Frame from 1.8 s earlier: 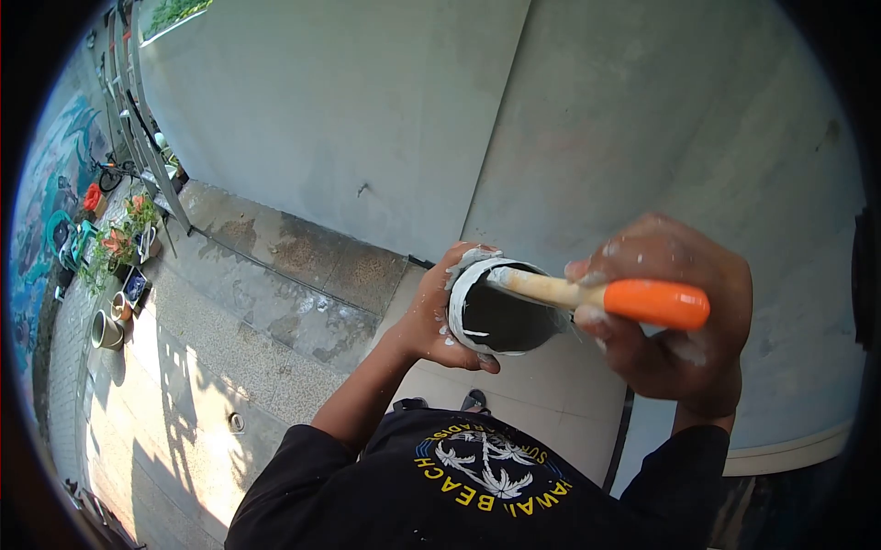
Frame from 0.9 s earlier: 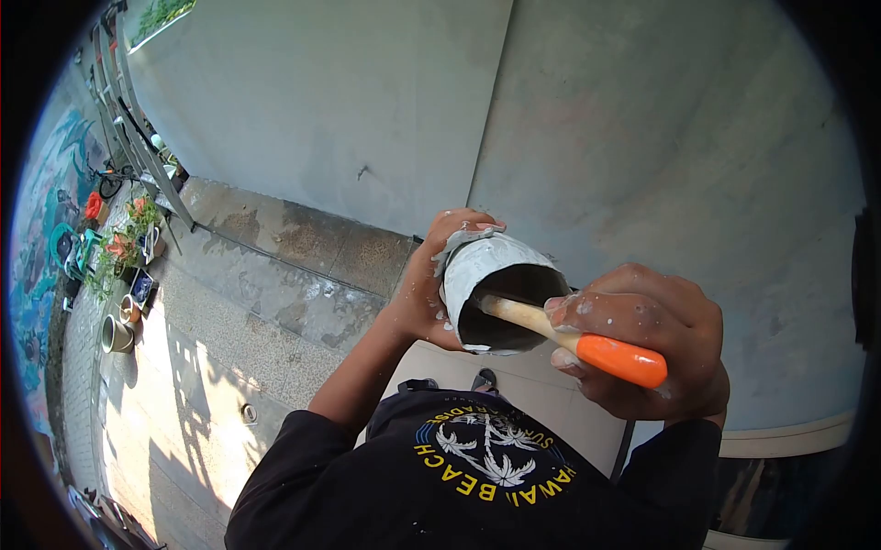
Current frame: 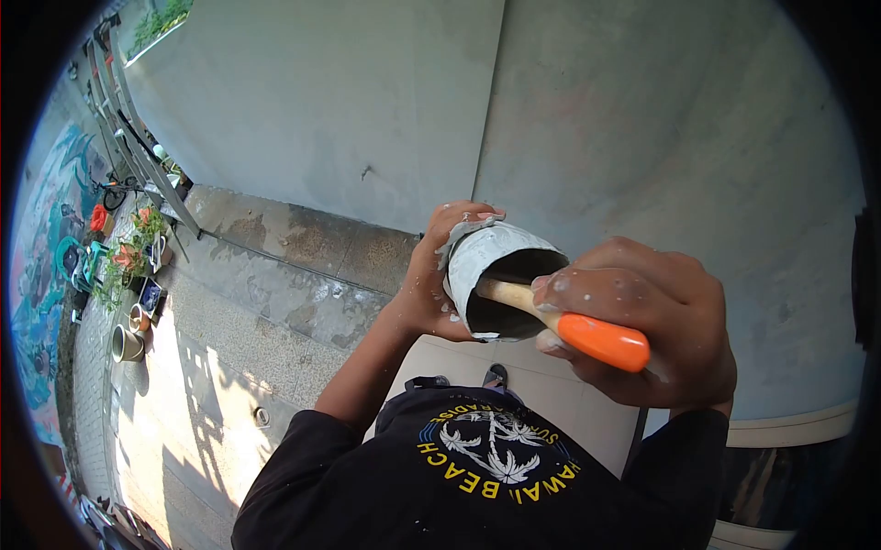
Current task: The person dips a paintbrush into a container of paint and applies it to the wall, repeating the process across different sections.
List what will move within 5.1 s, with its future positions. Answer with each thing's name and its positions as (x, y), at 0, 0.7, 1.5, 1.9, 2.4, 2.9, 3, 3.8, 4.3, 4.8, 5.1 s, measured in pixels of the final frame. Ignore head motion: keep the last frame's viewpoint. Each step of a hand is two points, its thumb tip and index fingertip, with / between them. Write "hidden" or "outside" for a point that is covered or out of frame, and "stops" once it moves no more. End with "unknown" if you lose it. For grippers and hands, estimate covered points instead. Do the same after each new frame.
paint-coated gray container: (501, 276) (507, 237) (505, 196) (515, 182) (576, 160) (592, 129) (593, 122) (596, 95) stops
wooden paintbrush with orange tip: (542, 307) (602, 228) (689, 117) (698, 243) (670, 232) (679, 190) (690, 184) (729, 109) (725, 109) (697, 129) (714, 122)
left hand: (504, 324)/(489, 219) (516, 301)/(486, 190) (513, 239)/(489, 167) (525, 210)/(494, 168) (587, 173)/(552, 149) (604, 146)/(574, 120) (605, 139)/(576, 112) (602, 104)/(582, 88) stops
right hand: (546, 349)/(569, 303) (617, 276)/(645, 214) (767, 142)/(754, 122) (694, 274)/(687, 267) (671, 249)/(666, 243) (679, 203)/(680, 202) (690, 197)/(694, 196) (731, 127)/(734, 122) (731, 117)/(734, 115) (697, 144)/(704, 139) (720, 129)/(723, 124)

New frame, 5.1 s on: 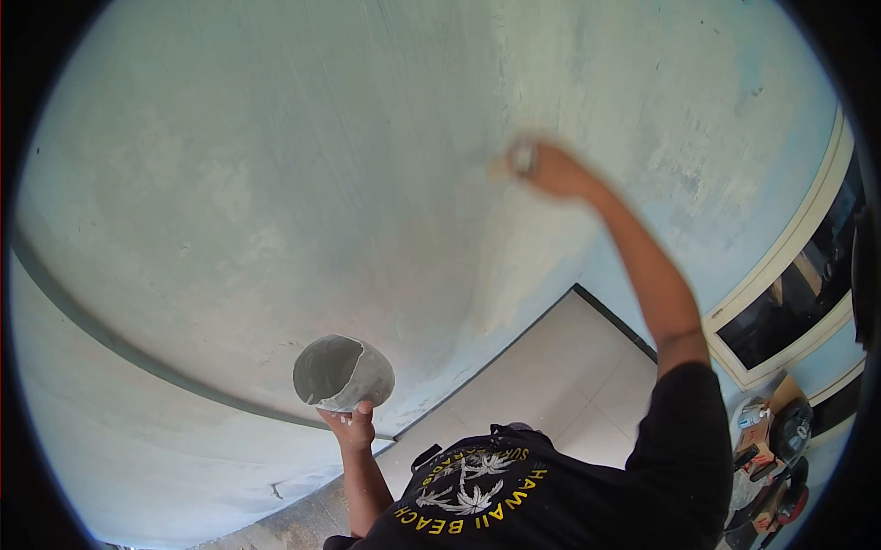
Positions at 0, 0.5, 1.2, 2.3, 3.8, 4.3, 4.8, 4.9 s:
wooden paintbrush with orange tip: (498, 168) (466, 151) outside (377, 60) hidden (460, 72) hidden hidden
left hand: (362, 406)/(322, 370) (364, 408)/(327, 369) (366, 408)/(330, 377) (370, 410)/(335, 377) (369, 401)/(348, 374) (369, 417)/(332, 381) (374, 411)/(350, 382) (375, 410)/(351, 382)
right hand: (516, 171)/(512, 153) (496, 191)/(485, 158) outside (440, 77)/(398, 54) unknown

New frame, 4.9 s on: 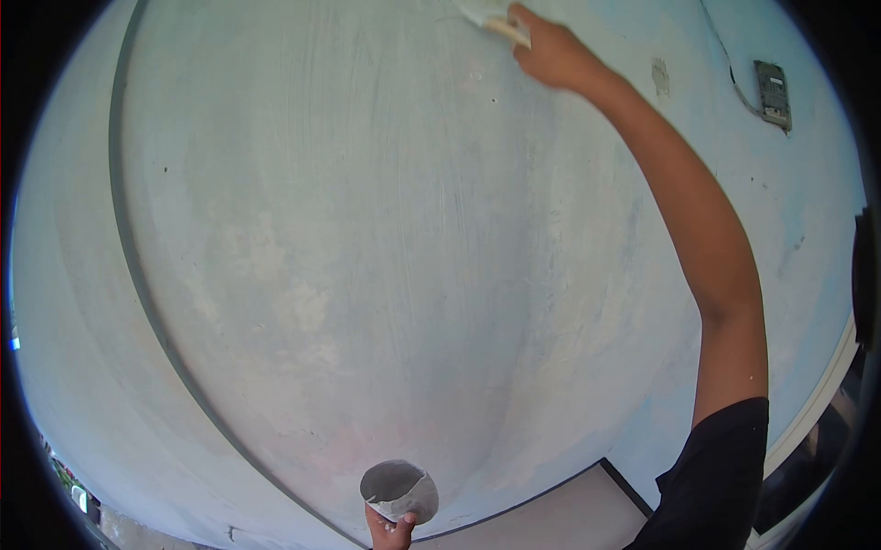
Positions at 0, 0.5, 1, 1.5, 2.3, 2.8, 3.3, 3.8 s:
wooden paintbrush with orange tip: (496, 22) (568, 146) outside (557, 59) (554, 122) outside (540, 42) (549, 92)
left hand: (410, 515)/(393, 490) (409, 517)/(382, 493) (408, 516)/(381, 489) (411, 518)/(387, 487) (409, 505)/(388, 477) (407, 497)/(388, 471) (417, 500)/(396, 475) (413, 508)/(388, 482)
right hand: (524, 50)/(513, 17) (612, 151)/(590, 134) (579, 16)/outside (590, 61)/(577, 46) (594, 117)/(579, 104) (537, 13)/outside (576, 40)/(561, 27) (583, 121)/(564, 87)

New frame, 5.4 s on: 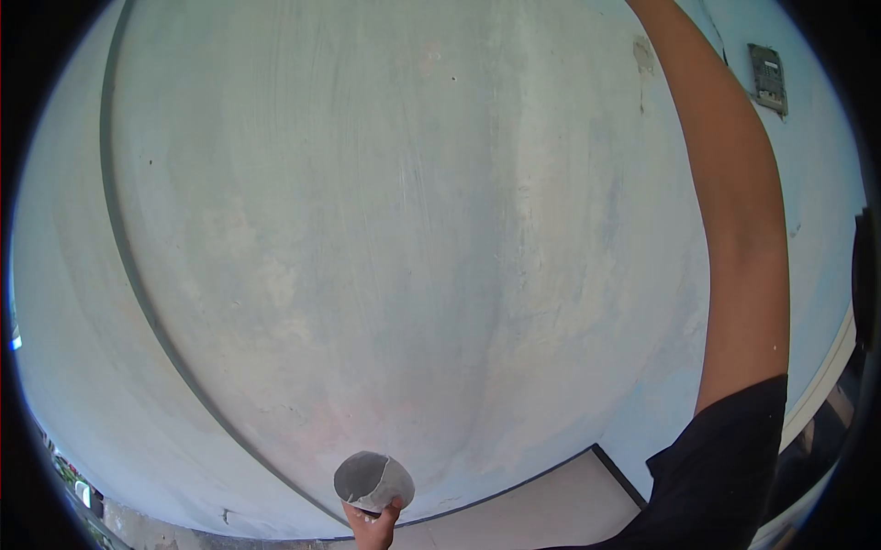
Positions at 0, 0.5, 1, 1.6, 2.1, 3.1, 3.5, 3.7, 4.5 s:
wooden paintbrush with orange tip: hidden (504, 271) (496, 274) (488, 277) hidden hidden (449, 389) (467, 468) (586, 215)

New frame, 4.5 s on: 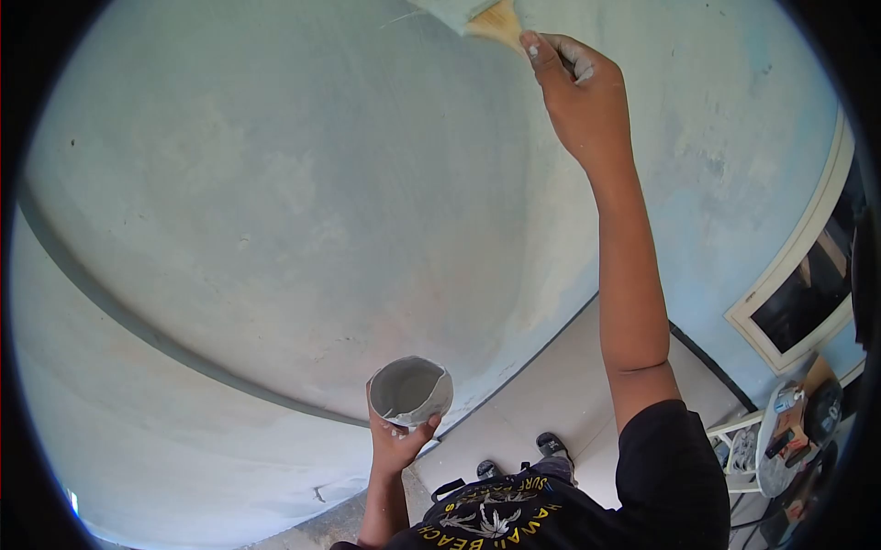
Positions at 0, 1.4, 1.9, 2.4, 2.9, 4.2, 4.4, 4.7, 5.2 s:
wooden paintbrush with orange tip: (493, 22) (511, 132) (517, 109) (502, 277) (449, 21) (512, 307) (526, 325) (506, 169) (524, 365)
left hand: (433, 418)/(402, 381) (423, 417)/(397, 370) (421, 417)/(395, 370) (420, 419)/(398, 370) (417, 416)/(396, 366) (418, 423)/(379, 366) (419, 423)/(380, 369) (423, 421)/(379, 360) (431, 406)/(371, 349)
right hand: (524, 59)/(527, 65) (534, 159)/(544, 169) (537, 128)/(552, 156) (516, 280)/(536, 300) (500, 49)/(524, 57) (515, 326)/(525, 329) (540, 334)/(547, 329) (530, 201)/(544, 178) (539, 370)/(543, 365)

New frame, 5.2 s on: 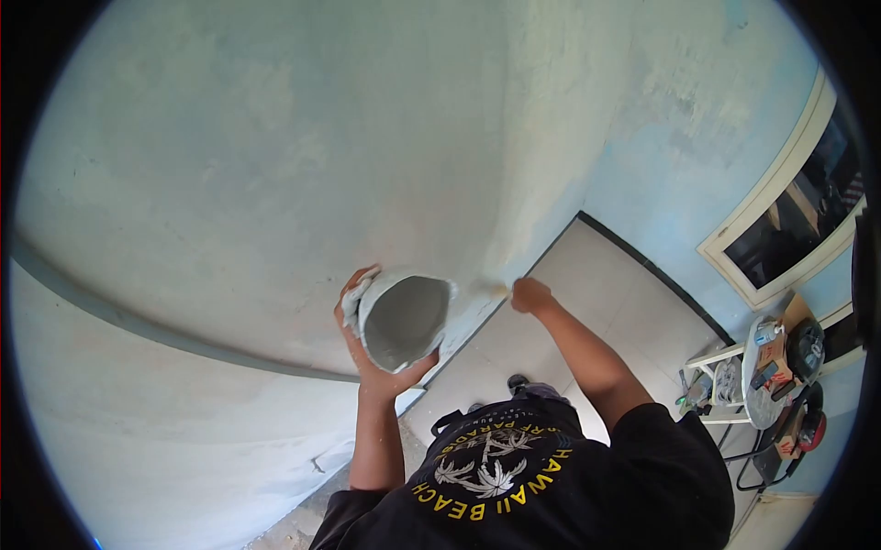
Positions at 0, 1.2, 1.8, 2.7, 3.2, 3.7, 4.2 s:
paint-coated gray container: (403, 319) (495, 312) (467, 326) (478, 333) (482, 434) (476, 463) outside
wooden paintbrush with orange tip: (498, 291) (538, 177) (523, 221) (570, 345) (609, 436) (582, 514) outside
left hand: (442, 337)/(364, 281) (529, 331)/(471, 302) (506, 338)/(449, 314) (510, 356)/(463, 324) (493, 465)/(486, 420) (481, 496)/(484, 447) outside/(512, 528)
right hand: (515, 294)/(517, 289) (546, 178)/(550, 172) (541, 243)/(542, 235) (576, 360)/(574, 363) (615, 456)/(615, 454) (591, 526)/(594, 520) outside

